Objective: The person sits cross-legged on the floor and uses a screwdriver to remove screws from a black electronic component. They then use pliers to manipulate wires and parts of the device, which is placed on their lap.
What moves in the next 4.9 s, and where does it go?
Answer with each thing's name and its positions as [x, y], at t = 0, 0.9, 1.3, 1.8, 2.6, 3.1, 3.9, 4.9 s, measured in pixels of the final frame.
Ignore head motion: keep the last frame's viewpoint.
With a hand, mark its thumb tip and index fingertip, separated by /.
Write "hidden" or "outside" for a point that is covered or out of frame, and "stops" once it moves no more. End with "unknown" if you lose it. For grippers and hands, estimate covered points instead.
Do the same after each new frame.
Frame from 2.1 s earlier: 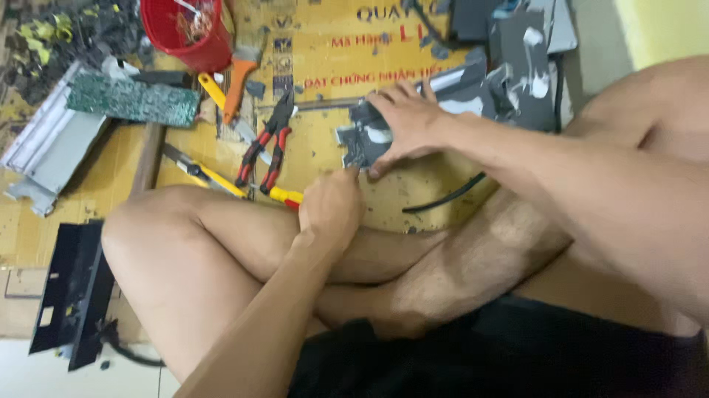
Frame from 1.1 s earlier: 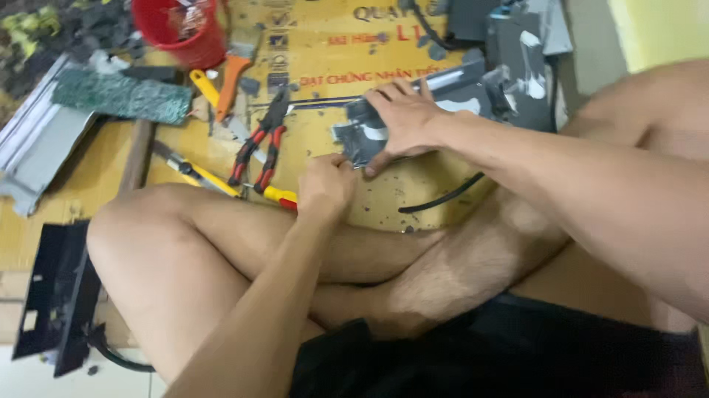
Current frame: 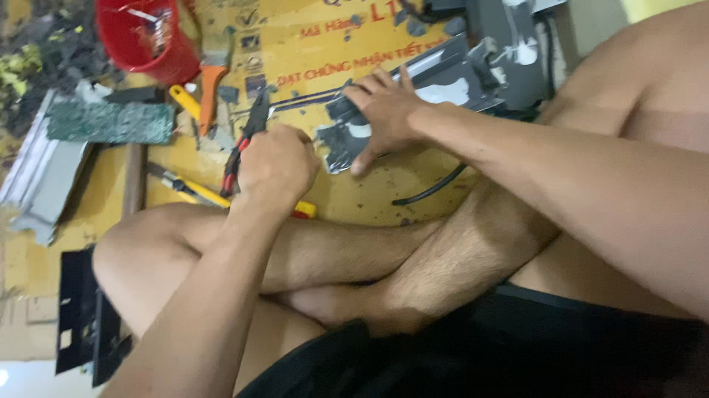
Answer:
left hand: [299, 148]/[308, 150] [292, 143]/[305, 152] [303, 131]/[314, 140] [301, 156]/[304, 156] [304, 151]/[308, 155] [305, 148]/[308, 150] [310, 145]/[302, 144] [319, 152]/[327, 152]

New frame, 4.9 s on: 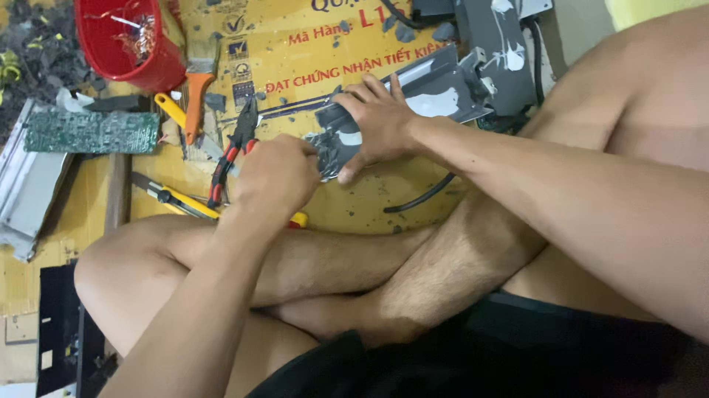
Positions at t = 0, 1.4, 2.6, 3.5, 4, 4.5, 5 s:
wooden-handled screwdriver: hidden hidden hidden hidden hidden [284, 157] [308, 171]
left hand: [308, 160]/[317, 160] [289, 157]/[296, 163] [313, 170]/[320, 166] [317, 161]/[321, 164] [315, 146]/[320, 152] [269, 145]/[282, 143] [310, 179]/[312, 175]
right hand: [334, 184]/[332, 98] [336, 189]/[332, 102] [331, 190]/[332, 105] [349, 124]/[337, 103] [331, 187]/[331, 101] [310, 163]/[332, 106] [325, 154]/[319, 131]

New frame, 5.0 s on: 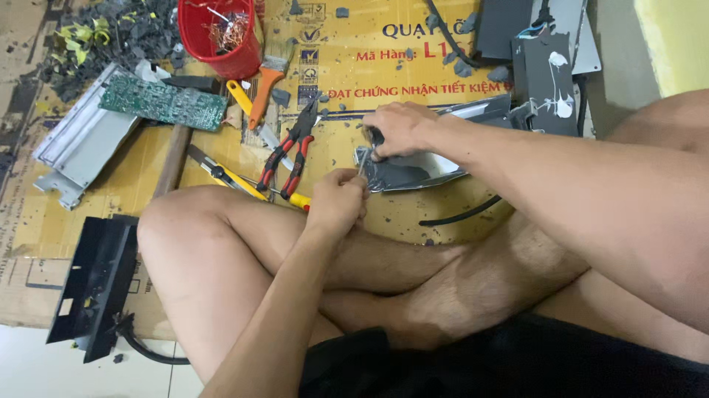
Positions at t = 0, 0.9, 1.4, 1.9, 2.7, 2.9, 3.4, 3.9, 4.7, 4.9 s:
dark gray metal electronic housing: [439, 142] [449, 150] [451, 151] [451, 150] [451, 145] [448, 148] stops
wooden-handled screwdriver: [361, 171] [368, 194] hidden hidden hidden hidden hidden hidden hidden hidden
left hand: [363, 179]/[361, 176] [355, 217]/[360, 212] [363, 222]/[366, 225] [367, 209]/[373, 216] [369, 182]/[372, 184] [369, 174]/[372, 179] [387, 193]/[374, 189] [370, 191]/[375, 188] [385, 197]/[371, 178] [376, 187]/[375, 191]
right hand: [374, 161]/[371, 140] [382, 213]/[386, 133] [382, 215]/[386, 131] [385, 216]/[386, 134] [388, 205]/[387, 132] [386, 205]/[384, 137] [390, 209]/[387, 131] [389, 199]/[386, 136] [385, 206]/[381, 129] [390, 203]/[386, 128]

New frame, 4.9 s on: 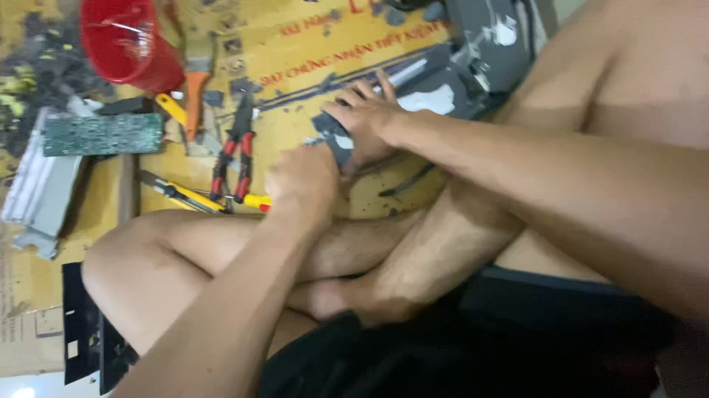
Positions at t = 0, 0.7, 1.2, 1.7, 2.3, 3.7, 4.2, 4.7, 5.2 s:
left hand: [319, 171]/[322, 174] [306, 155]/[315, 159] [300, 156]/[306, 159] [339, 178]/[316, 155] [303, 168]/[311, 175] [308, 170]/[316, 173] [326, 172]/[317, 168] [321, 173]/[311, 161] [317, 171]/[308, 164]
right hand: [340, 183]/[321, 104] [334, 186]/[323, 104] [328, 184]/[321, 104] [335, 183]/[320, 103] [335, 187]/[326, 109] [328, 192]/[323, 110] [339, 188]/[326, 111] stops

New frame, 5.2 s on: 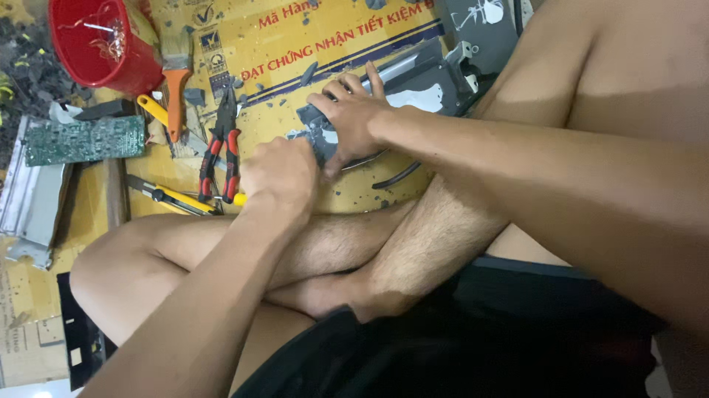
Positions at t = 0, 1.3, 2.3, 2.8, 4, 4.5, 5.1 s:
dark gray metal electronic housing: [379, 108] [363, 112] [366, 111] [366, 111] [368, 113] [371, 109] [375, 109]
left hand: [303, 168]/[294, 162] [307, 181]/[318, 168] [307, 182]/[321, 180] [297, 182]/[310, 170] [304, 181]/[313, 180] [312, 163]/[319, 177] [302, 155]/[307, 160]
right hand: [325, 182]/[309, 106] [304, 189]/[301, 90] [309, 181]/[303, 92] [309, 184]/[300, 93] [310, 184]/[311, 93] [316, 180]/[309, 87] [314, 180]/[310, 87]

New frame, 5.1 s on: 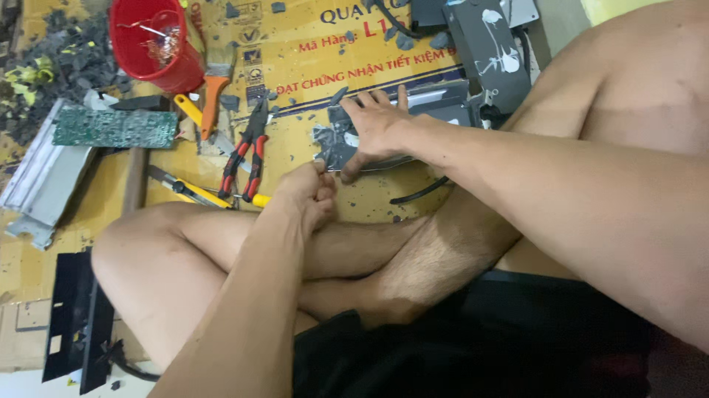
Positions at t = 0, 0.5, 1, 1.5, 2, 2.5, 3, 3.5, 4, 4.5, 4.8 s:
dark gray metal electronic housing: [399, 127] [397, 127] [394, 128] [394, 125] [420, 88] [425, 88] [421, 82] [417, 82] [419, 80] [417, 62] [413, 68]
red and black pliers: [249, 146] [249, 146] [249, 146] [249, 146] [249, 146] [252, 134] [226, 125] [288, 131] [281, 136] [274, 122] [273, 141]
left hand: [323, 163]/[326, 168] [324, 176]/[331, 166] [323, 176]/[325, 170] [327, 175]/[320, 180] [279, 153]/[261, 144] [276, 186]/[232, 149] [216, 144]/[214, 149] [278, 154]/[270, 163] [269, 155]/[260, 165] [261, 142]/[250, 156] [267, 157]/[260, 169]
right hand: [336, 183]/[341, 102] [335, 183]/[343, 104] [331, 184]/[340, 104] [330, 181]/[343, 100] [365, 153]/[351, 56] [393, 145]/[365, 62] [388, 139]/[351, 55] [386, 149]/[338, 57] [388, 149]/[342, 59] [360, 141]/[339, 47] [358, 136]/[341, 61]

